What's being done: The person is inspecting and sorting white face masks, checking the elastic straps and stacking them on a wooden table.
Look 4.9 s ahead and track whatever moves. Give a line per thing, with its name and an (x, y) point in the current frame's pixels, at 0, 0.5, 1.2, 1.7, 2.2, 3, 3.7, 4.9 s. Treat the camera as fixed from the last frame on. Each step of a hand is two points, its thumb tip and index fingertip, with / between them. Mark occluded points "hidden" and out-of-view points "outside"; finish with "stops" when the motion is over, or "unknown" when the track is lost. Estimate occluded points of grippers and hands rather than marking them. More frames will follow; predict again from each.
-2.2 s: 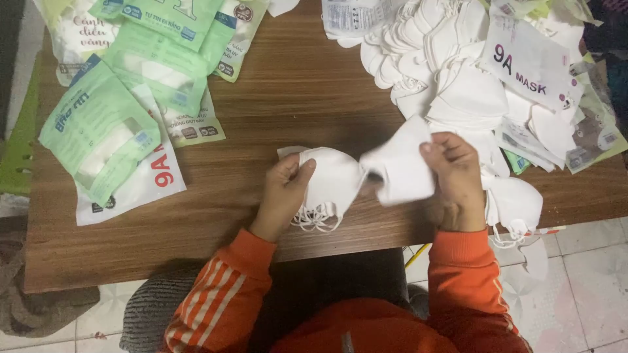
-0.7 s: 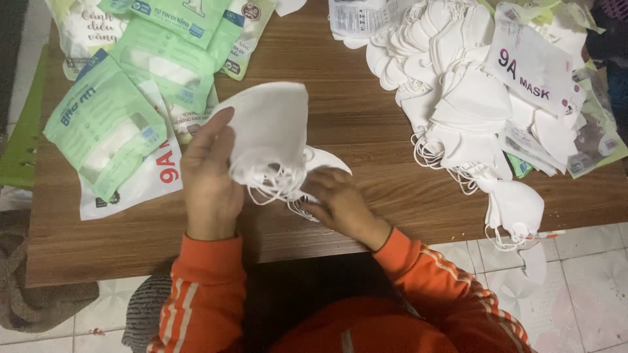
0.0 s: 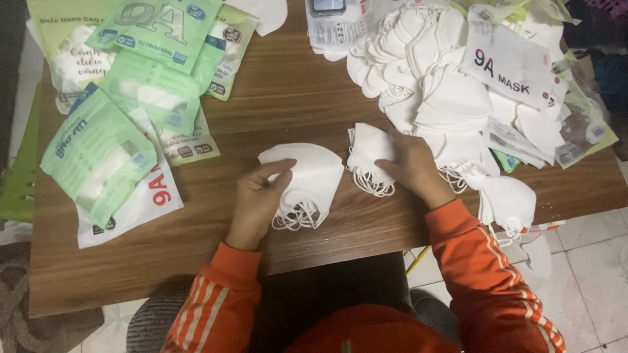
white face mask: hidden hidden hidden hidden (381, 160) (330, 197) hidden hidden
left hand: (291, 173)/(290, 161) (291, 165)/(293, 160) (293, 169)/(295, 168) (291, 170)/(293, 169) (288, 167)/(289, 168) (310, 178)/(312, 176) (297, 171)/(299, 169) (300, 173)/(303, 172)
right hand: (378, 164)/(389, 130) (392, 147)/(393, 138) (366, 154)/(369, 140) (371, 164)/(383, 140) (378, 161)/(392, 147) (323, 200)/(328, 182) (371, 163)/(382, 134) (336, 202)/(340, 166)

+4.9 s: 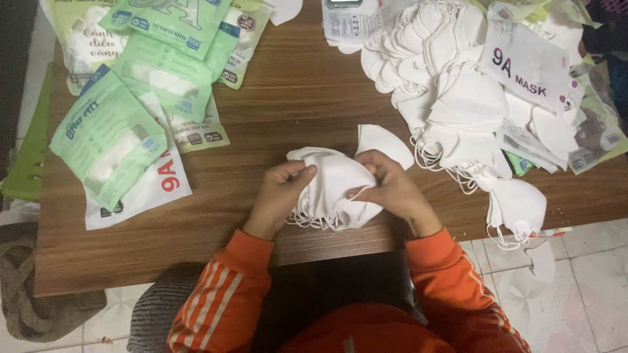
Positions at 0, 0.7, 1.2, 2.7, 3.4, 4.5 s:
small stack of white face masks: (385, 145) (385, 145) (385, 145) (385, 145) (386, 162) hidden
left hand: (312, 169)/(314, 167) (310, 166)/(311, 165) (312, 168)/(314, 167) (312, 169)/(310, 138) (311, 170)/(309, 134) (305, 167)/(308, 169)
right hand: (347, 199)/(352, 163) (355, 196)/(355, 159) (383, 157)/(394, 142) (373, 155)/(376, 145) (392, 154)/(399, 143) (328, 185)/(342, 149)

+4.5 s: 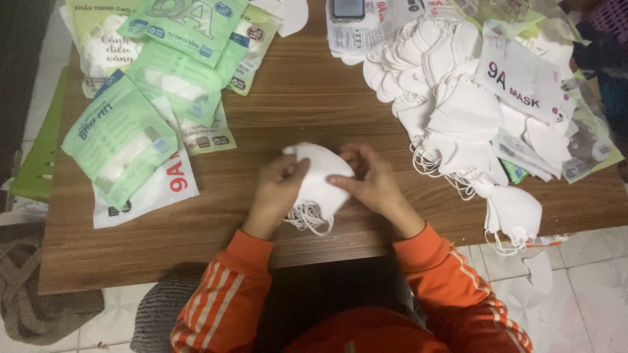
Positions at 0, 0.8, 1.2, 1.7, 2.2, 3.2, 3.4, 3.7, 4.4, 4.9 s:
stack of white face masks: (318, 183) (289, 165) (303, 167) (317, 163) (299, 158) (321, 173) (321, 172) (321, 174) (308, 169) (307, 169)
small bunch of white face masks: hidden (378, 212) (371, 215) (373, 172) (356, 156) (372, 147) stops
left hand: (307, 163)/(310, 166) (268, 141)/(276, 152) (271, 146)/(284, 150) (290, 138)/(298, 139) (277, 137)/(281, 138) (295, 150)/(305, 155) (296, 150)/(308, 158) (301, 154)/(307, 156) (285, 148)/(291, 153) (283, 149)/(291, 153)
right hand: (328, 182)/(342, 149) (386, 232)/(393, 203) (375, 226)/(382, 194) (355, 194)/(370, 156) (353, 174)/(367, 138) (345, 156)/(346, 154) (343, 157)/(345, 155) (341, 159)/(343, 156) (359, 158)/(374, 119) (369, 150)/(376, 132)

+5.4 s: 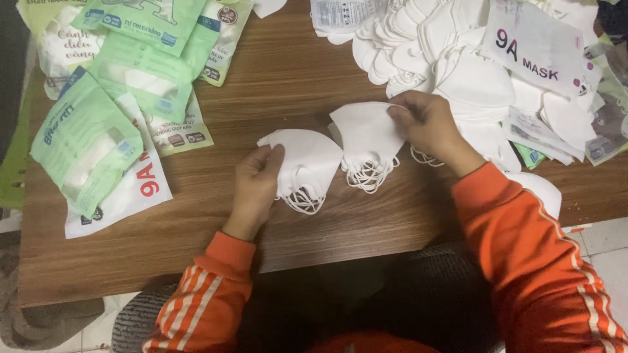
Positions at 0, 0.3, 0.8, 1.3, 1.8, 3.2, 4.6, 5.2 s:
stack of white face masks: (306, 165) (300, 166) (316, 168) (313, 169) (297, 163) (305, 164) (317, 183) (330, 188)
white face mask: (369, 132) (358, 143) (326, 166) (319, 167) hidden hidden hidden hidden
left hand: (278, 145)/(289, 148) (278, 144)/(287, 148) (290, 148)/(301, 152) (291, 150)/(296, 152) (276, 145)/(281, 146) (280, 151)/(283, 145) (312, 163)/(314, 160) (316, 169)/(321, 166)
right hand: (393, 114)/(388, 109) (383, 120)/(379, 120) (348, 141)/(346, 146) (350, 138)/(344, 138) (360, 156)/(373, 121) (479, 84)/(487, 62) (355, 155)/(348, 153) (341, 160)/(340, 159)

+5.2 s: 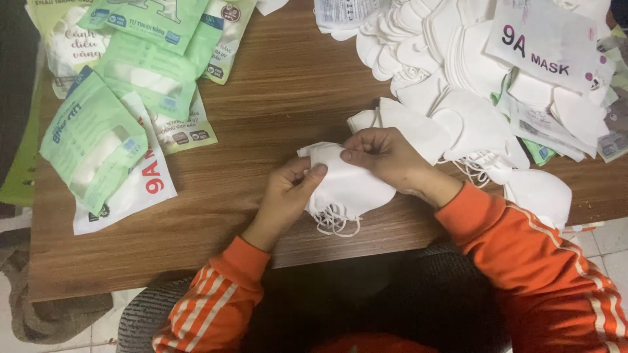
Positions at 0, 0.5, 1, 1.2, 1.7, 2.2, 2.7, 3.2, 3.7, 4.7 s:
stack of white face masks: (334, 186) (325, 173) (320, 170) (321, 170) (320, 170) (327, 168) (328, 169) stops
small bunch of white face masks: (378, 126) (378, 126) (394, 142) (394, 142) (391, 164) (468, 115) stops
white face mask: (351, 184) (332, 170) hidden hidden hidden hidden hidden hidden hidden hidden
left hand: (319, 167)/(324, 164) (305, 156)/(308, 152) (295, 152)/(299, 149) (294, 151)/(298, 147) (294, 151)/(298, 149) (302, 156)/(301, 147) (303, 158)/(305, 151) (302, 157)/(305, 149) (303, 157)/(305, 152) (307, 154)/(309, 154)
right hand: (344, 158)/(343, 157) (351, 156)/(347, 143) (408, 131)/(416, 108) (407, 132)/(415, 105) (379, 157)/(383, 133) (471, 108)/(494, 71) (476, 87)/(482, 76) (462, 118)/(486, 88) (472, 112)/(483, 103) (418, 126)/(419, 110)

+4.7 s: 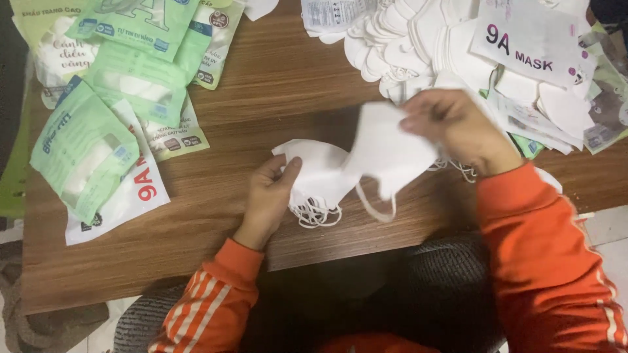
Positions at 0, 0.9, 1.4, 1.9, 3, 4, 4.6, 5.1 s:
stack of white face masks: (316, 176) (314, 182) (328, 186) (326, 181) (332, 190) stops
white face mask: (390, 149) (351, 193) (340, 186) hidden hidden hidden hidden hidden
white face mask: hidden hidden hidden hidden hidden hidden (438, 106) (346, 179)
left hand: (296, 159)/(299, 158) (298, 161)/(308, 162) (309, 166)/(313, 165) (304, 163)/(306, 162) (306, 166)/(313, 164) (304, 163)/(307, 162) (311, 168)/(305, 161) (308, 165)/(314, 159)
right hand: (403, 129)/(403, 112) (343, 170)/(344, 165) (335, 162)/(337, 157) (453, 112)/(462, 93) (333, 169)/(337, 161) (457, 111)/(471, 93) (448, 97)/(457, 83) (343, 173)/(344, 156)

